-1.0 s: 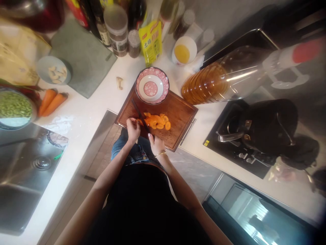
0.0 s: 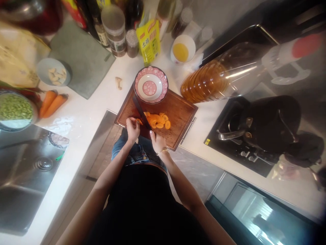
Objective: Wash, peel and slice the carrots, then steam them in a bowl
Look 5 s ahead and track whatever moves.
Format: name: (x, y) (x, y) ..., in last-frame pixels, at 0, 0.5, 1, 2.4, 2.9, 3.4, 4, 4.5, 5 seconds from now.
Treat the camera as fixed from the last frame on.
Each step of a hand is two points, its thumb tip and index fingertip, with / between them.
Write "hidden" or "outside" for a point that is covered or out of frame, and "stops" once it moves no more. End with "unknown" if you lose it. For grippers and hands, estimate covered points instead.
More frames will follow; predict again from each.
black cleaver: (142, 114) (139, 117) (138, 117) (137, 114) (137, 115) (136, 114) (144, 115) (148, 127) (177, 131)
left hand: (139, 120)/(135, 121) (138, 119)/(135, 120) (137, 120)/(135, 120) (137, 120)/(135, 120) (136, 120)/(135, 120) (136, 120)/(135, 121) (124, 114)/(122, 113) (157, 124)/(152, 118) (132, 108)/(131, 103)
right hand: (150, 131)/(150, 136) (148, 134)/(149, 137) (146, 130)/(147, 134) (144, 129)/(146, 133) (146, 133)/(148, 133) (144, 128)/(145, 133) (155, 134)/(160, 133) (156, 138)/(160, 136) (181, 149)/(172, 154)

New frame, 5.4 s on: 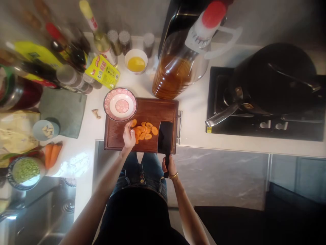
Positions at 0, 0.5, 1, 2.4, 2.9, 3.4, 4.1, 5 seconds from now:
black cleaver: (165, 139) (151, 138) (140, 144) (87, 121) (125, 123) (157, 134) (141, 137) (137, 126)
pile of carrot slices: (144, 131) (142, 132) (142, 126) (117, 105) (121, 106) stops
left hand: (132, 130)/(131, 122) (132, 133)/(128, 122) (148, 133)/(140, 122) (127, 103)/(127, 92) (130, 106)/(123, 95) (149, 123)/(146, 115) (145, 124)/(147, 116) (123, 113)/(125, 102)
right hand: (171, 153)/(164, 162) (156, 149)/(150, 159) (146, 149)/(142, 160) (138, 127)/(137, 141) (160, 135)/(156, 146) (170, 145)/(163, 154) (153, 146)/(148, 157) (158, 133)/(164, 135)

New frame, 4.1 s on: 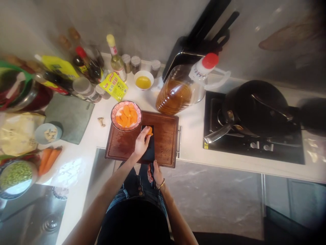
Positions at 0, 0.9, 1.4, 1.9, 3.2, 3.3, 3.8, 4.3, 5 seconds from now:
black cleaver: (148, 148) (155, 131) (153, 136) stops
yellow chicken seasoning packet: (114, 85) (114, 85) (114, 85) (113, 85) (141, 118) (140, 120) (137, 116) (135, 116) (140, 115)
left hand: (149, 135)/(150, 128) (128, 123)/(130, 113) (116, 122)/(114, 112) (101, 134)/(99, 127) (112, 137)/(111, 130) (113, 137)/(112, 131) (116, 138)/(115, 132) (114, 139)/(113, 133) (118, 140)/(117, 133)
right hand: (155, 158)/(148, 169) (159, 146)/(164, 147) (146, 124)/(146, 123) (116, 88)/(120, 88) (147, 119)/(149, 120) (147, 119)/(149, 120) (143, 116)/(146, 117) (140, 115)/(143, 116) (144, 117)/(147, 116)

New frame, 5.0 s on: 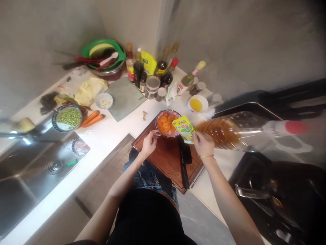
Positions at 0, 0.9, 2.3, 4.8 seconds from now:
left hand: (154, 137)/(157, 132) (154, 138)/(158, 133) (155, 137)/(159, 132) (151, 124)/(152, 121)

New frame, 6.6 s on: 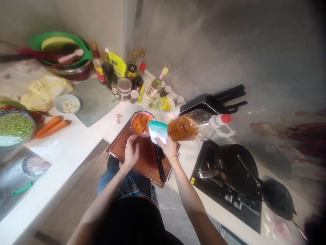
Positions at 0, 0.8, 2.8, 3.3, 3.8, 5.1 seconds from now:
white and teal packet: (158, 132) (158, 125) hidden hidden (154, 102) (154, 102)
yellow-green spice packet: (141, 95) (141, 95) (141, 95) (141, 95) (149, 86) (157, 130)
left hand: (137, 144)/(135, 136) (134, 144)/(132, 137) (126, 136)/(124, 129) (120, 132)/(117, 126) (128, 124)/(125, 117) (136, 135)/(131, 127)
right hand: (156, 138)/(161, 136) (157, 130)/(162, 130) unknown

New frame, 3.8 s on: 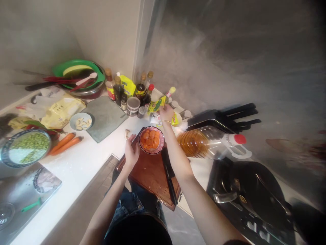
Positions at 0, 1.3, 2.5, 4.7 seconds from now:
yellow-green spice packet: (157, 105) (166, 148) (180, 137) (156, 110)
left hand: (137, 143)/(134, 136) (146, 154)/(140, 145) (146, 138)/(148, 131) (146, 142)/(137, 129)
right hand: (160, 107)/(157, 106) (171, 157)/(173, 154) (170, 148)/(174, 144) (162, 140)/(164, 139)

